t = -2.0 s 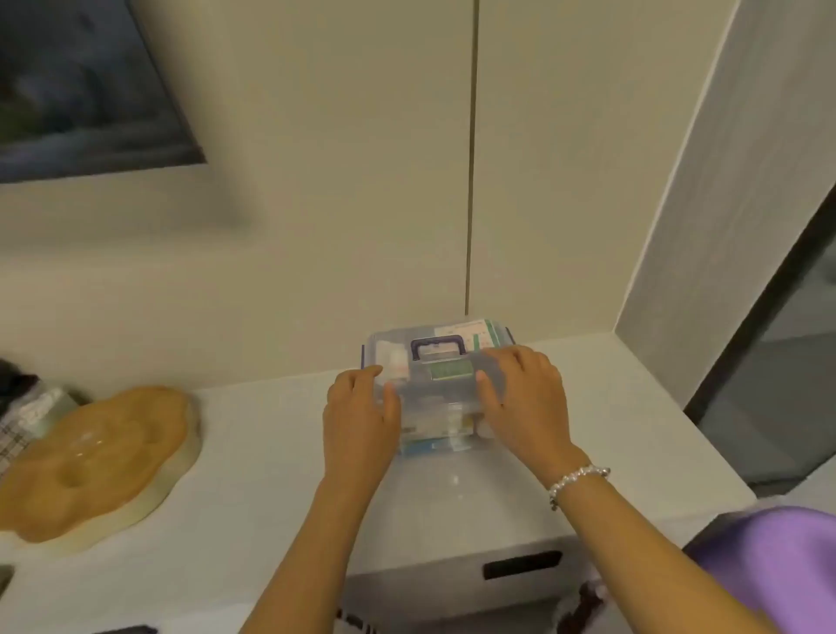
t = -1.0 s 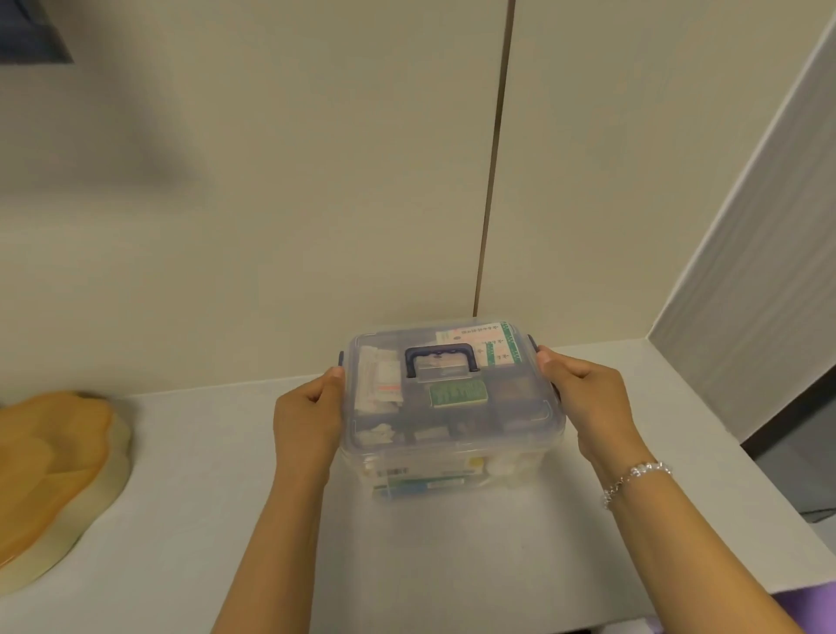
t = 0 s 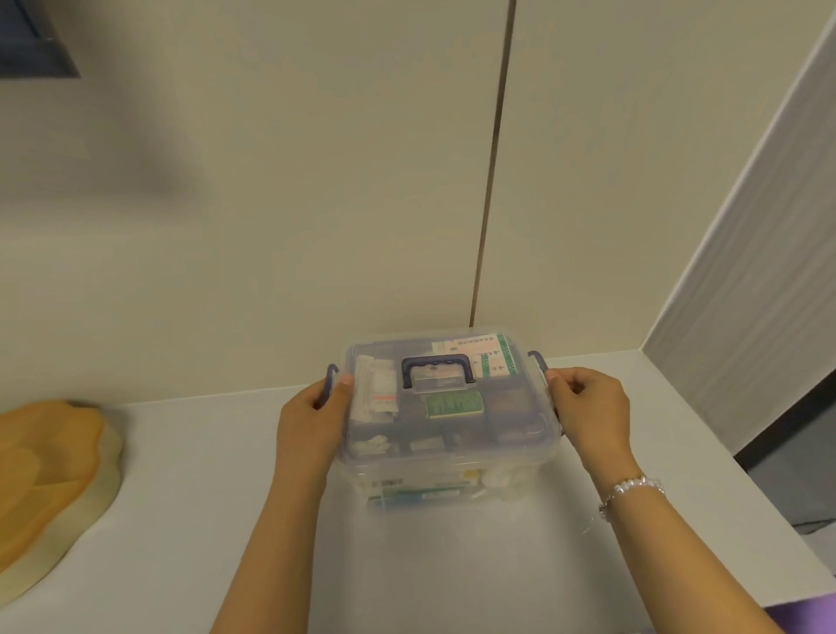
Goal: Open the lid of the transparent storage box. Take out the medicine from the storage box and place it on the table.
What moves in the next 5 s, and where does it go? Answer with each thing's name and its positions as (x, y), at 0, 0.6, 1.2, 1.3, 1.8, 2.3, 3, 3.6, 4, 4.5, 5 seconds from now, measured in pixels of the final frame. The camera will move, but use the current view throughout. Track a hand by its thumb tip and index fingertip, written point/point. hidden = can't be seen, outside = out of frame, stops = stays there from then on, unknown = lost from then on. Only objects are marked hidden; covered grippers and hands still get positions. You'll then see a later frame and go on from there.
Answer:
transparent lid with purple handle: (444, 393) (441, 387) (519, 364) (554, 359) (663, 403) (654, 444) (624, 446) (619, 453) stops
left hand: (345, 367)/(349, 399) (359, 373)/(335, 352) (432, 353)/(380, 297) (467, 363)/(403, 296) (575, 353)/(545, 323) (583, 398)/(563, 381) (534, 434)/(531, 418) (454, 449)/(442, 433) (449, 465)/(445, 470) (426, 473)/(425, 490) (328, 436)/(302, 405)
right hand: (551, 366)/(538, 390) (528, 365)/(522, 379) (663, 317)/(629, 315) (713, 312)/(692, 314) (691, 429)/(691, 410) (645, 473)/(630, 460) (630, 515)/(620, 502) (562, 422)/(562, 445) (542, 432)/(550, 459) (515, 447)/(532, 436) (506, 428)/(517, 401)

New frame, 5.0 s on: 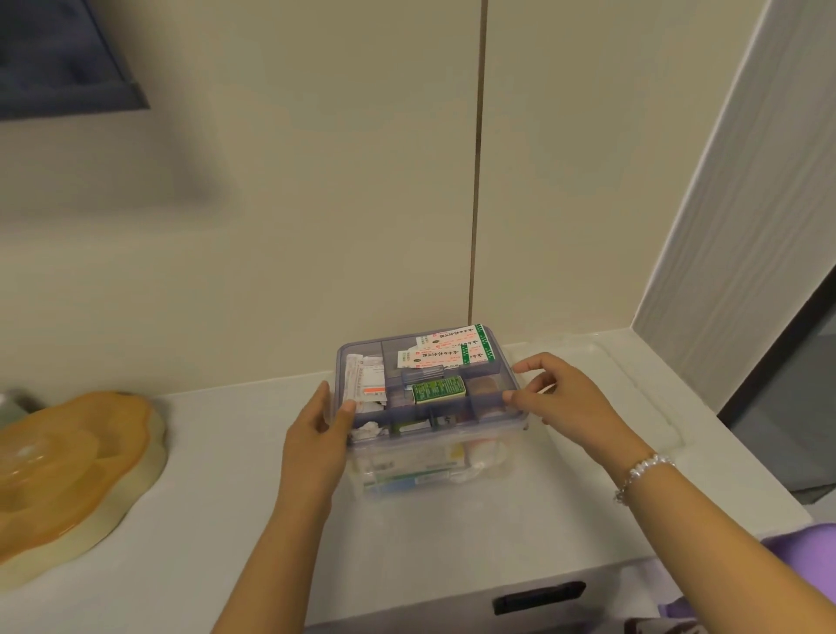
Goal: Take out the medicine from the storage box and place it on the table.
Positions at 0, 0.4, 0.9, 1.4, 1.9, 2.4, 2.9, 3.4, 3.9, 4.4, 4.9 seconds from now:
purple compartment tray: (426, 386) (426, 386) (427, 380) (446, 373) (542, 380) (613, 385) (586, 393) (591, 387) stops
left hand: (347, 399)/(323, 377) (342, 394)/(353, 374) (343, 389)/(337, 367) (351, 366)/(336, 343) (446, 362)/(427, 334) (509, 381)/(510, 375) (512, 384)/(500, 367) (499, 410)/(492, 411) (459, 422)/(460, 424) (418, 382)/(406, 372) (399, 373)/(395, 371)
right hand: (501, 387)/(510, 365) (503, 384)/(506, 354) (508, 368)/(505, 347) (534, 354)/(525, 333) (638, 372)/(617, 351) (697, 406)/(713, 393) (644, 423)/(666, 413) (620, 403)/(623, 387) (505, 405)/(512, 373) (481, 385)/(491, 356) (427, 386)/(431, 359)

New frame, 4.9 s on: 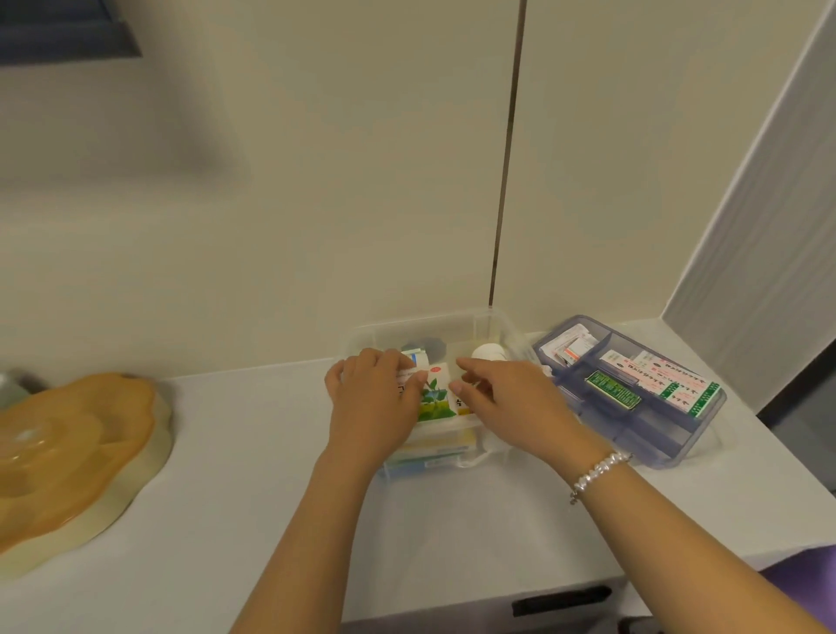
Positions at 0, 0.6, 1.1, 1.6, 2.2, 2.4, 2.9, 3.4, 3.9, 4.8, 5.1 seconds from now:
white medicine box with landscape picture: (426, 396) (422, 390) (593, 403) (661, 525) (673, 498) (676, 497) (668, 495) stops
pill bottle with tan label: (491, 358) (491, 358) (491, 358) (491, 358) (491, 358) (491, 358) (491, 358) (491, 358) (470, 365) stops
left hand: (418, 363)/(413, 361) (414, 363)/(412, 344) (527, 373)/(505, 359) (609, 491)/(590, 481) (639, 487)/(637, 464) (645, 483)/(641, 462) (559, 398)/(567, 381) (424, 373)/(429, 378) (398, 361)/(401, 349) (411, 375)/(391, 356) (406, 352)/(398, 335)
right hand: (450, 378)/(452, 349) (439, 363)/(437, 342) (615, 354)/(601, 349) (667, 487)/(675, 502) (669, 461)/(677, 470) (676, 462)/(680, 470) (619, 398)/(617, 394) (481, 378)/(476, 358) (449, 373)/(461, 339) (456, 375)/(463, 328) (460, 368)/(463, 325)

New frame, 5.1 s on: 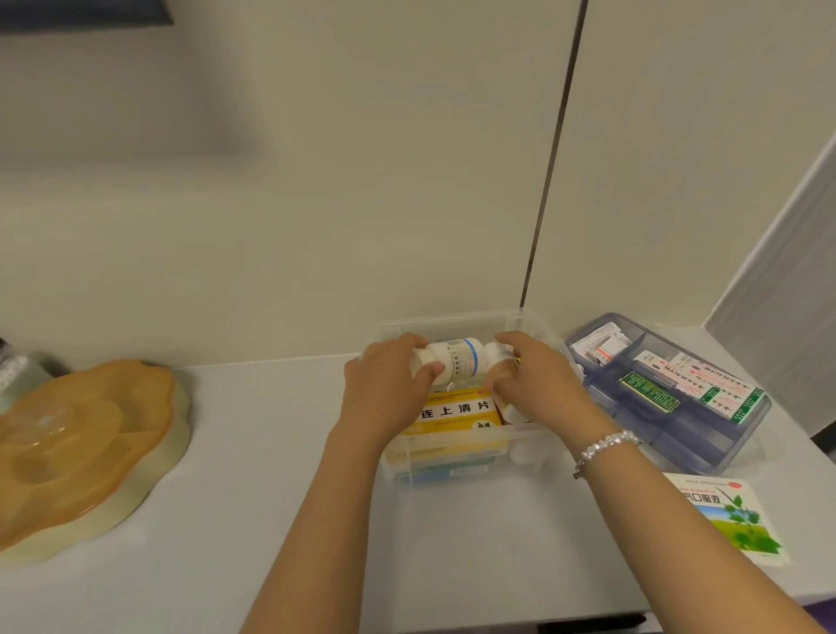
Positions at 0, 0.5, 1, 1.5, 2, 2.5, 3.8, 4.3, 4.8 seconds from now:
white pill bottle with blue stripe: (449, 362) (446, 355) (569, 407) (570, 425) (570, 428) (571, 428) (652, 496) (623, 503) (626, 498)
pill bottle with tan label: (503, 366) (528, 345) (684, 420) (673, 444) (616, 433) (612, 445) (617, 439) stops
left hand: (435, 355)/(426, 335) (427, 299)/(426, 285) (570, 344)/(575, 339) (577, 356)/(581, 352) (579, 360)/(591, 364) (579, 357)/(587, 357) (656, 441)/(648, 438) (625, 469)/(624, 466) (633, 453)/(625, 454)
right hand: (491, 373)/(495, 328) (527, 338)/(537, 294) (686, 384)/(637, 371) (658, 413)/(650, 380) (630, 419)/(626, 385) (597, 422)/(608, 403) (661, 491)/(648, 432) (636, 499)/(624, 460) (666, 476)/(657, 449)

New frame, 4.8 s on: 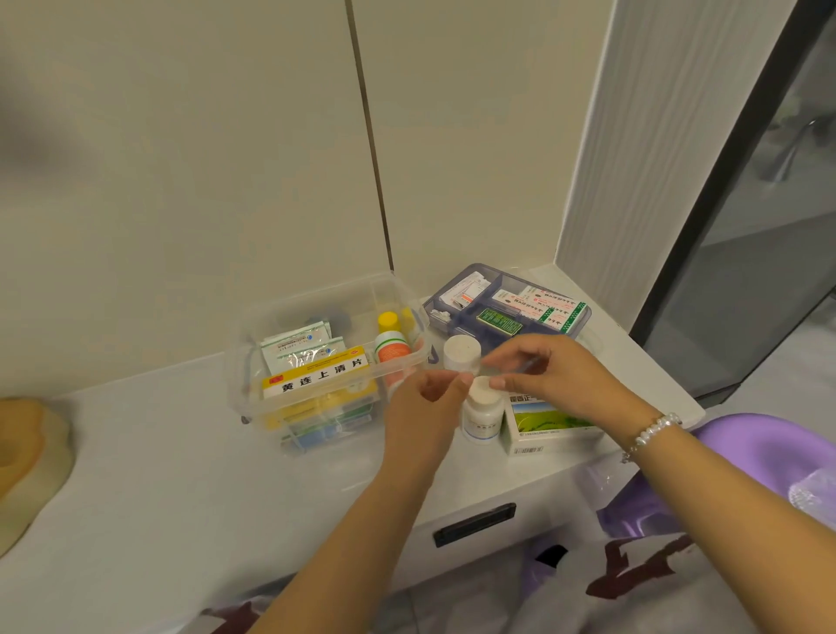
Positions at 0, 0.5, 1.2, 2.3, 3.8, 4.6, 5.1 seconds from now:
yellow medicine box: (317, 384) (317, 384) (321, 375) (392, 308) (572, 402) stops
left hand: (464, 368)/(462, 372) (342, 330)/(349, 326) (290, 335)/(298, 330) (322, 306)/(329, 291) (522, 422)/(507, 426) (369, 325)/(374, 326) (277, 339)/(281, 332)
right hand: (488, 380)/(480, 361) (401, 335)/(392, 314) (347, 355)/(361, 345) (454, 289)/(446, 260) (587, 369)/(598, 371) (403, 323)/(396, 306) (342, 356)/(337, 345)

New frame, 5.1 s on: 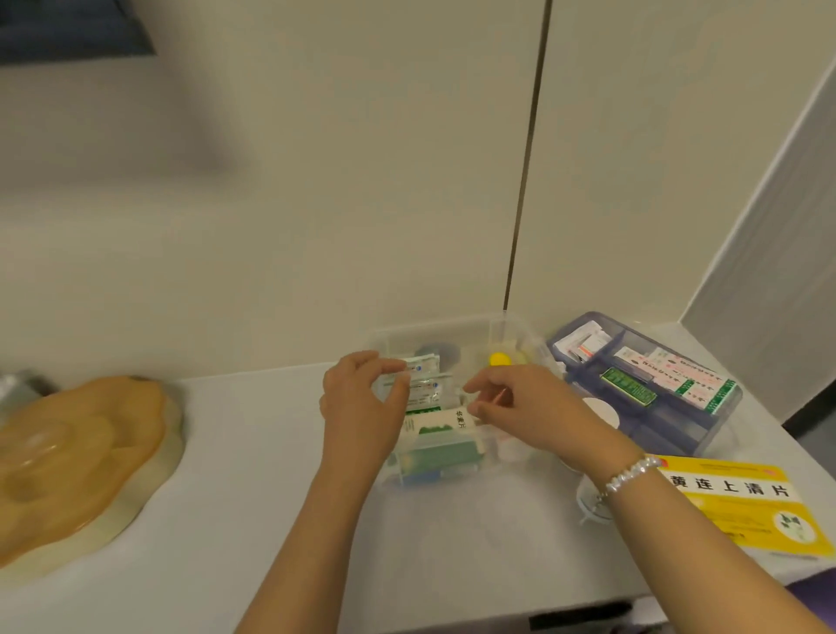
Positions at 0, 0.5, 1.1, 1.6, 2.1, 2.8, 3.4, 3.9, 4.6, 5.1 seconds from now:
green and white lozenge box: (438, 438) (428, 437) (461, 378) (673, 423) (759, 492) (746, 498) stops
blue and green medicine box: (440, 471) (440, 471) (440, 471) (440, 471) (440, 471) (440, 471) (440, 471) (436, 449) (431, 446) (459, 386)
left hand: (402, 373)/(405, 365) (392, 370)/(392, 355) (411, 358)/(404, 333) (601, 402)/(599, 373) (706, 476)/(715, 454) (668, 444)/(665, 418) (473, 391)/(488, 385) (448, 418)/(458, 414) (456, 422)/(462, 413) (469, 340)/(482, 332)
right hand: (466, 402)/(459, 388) (438, 412)/(457, 397) (494, 355)/(488, 336) (707, 396)/(701, 387) (766, 459)/(762, 460) (731, 431)/(736, 414) (529, 386)/(523, 369) (503, 391)/(490, 386) (502, 395)/(491, 393) (510, 374)/(501, 339)

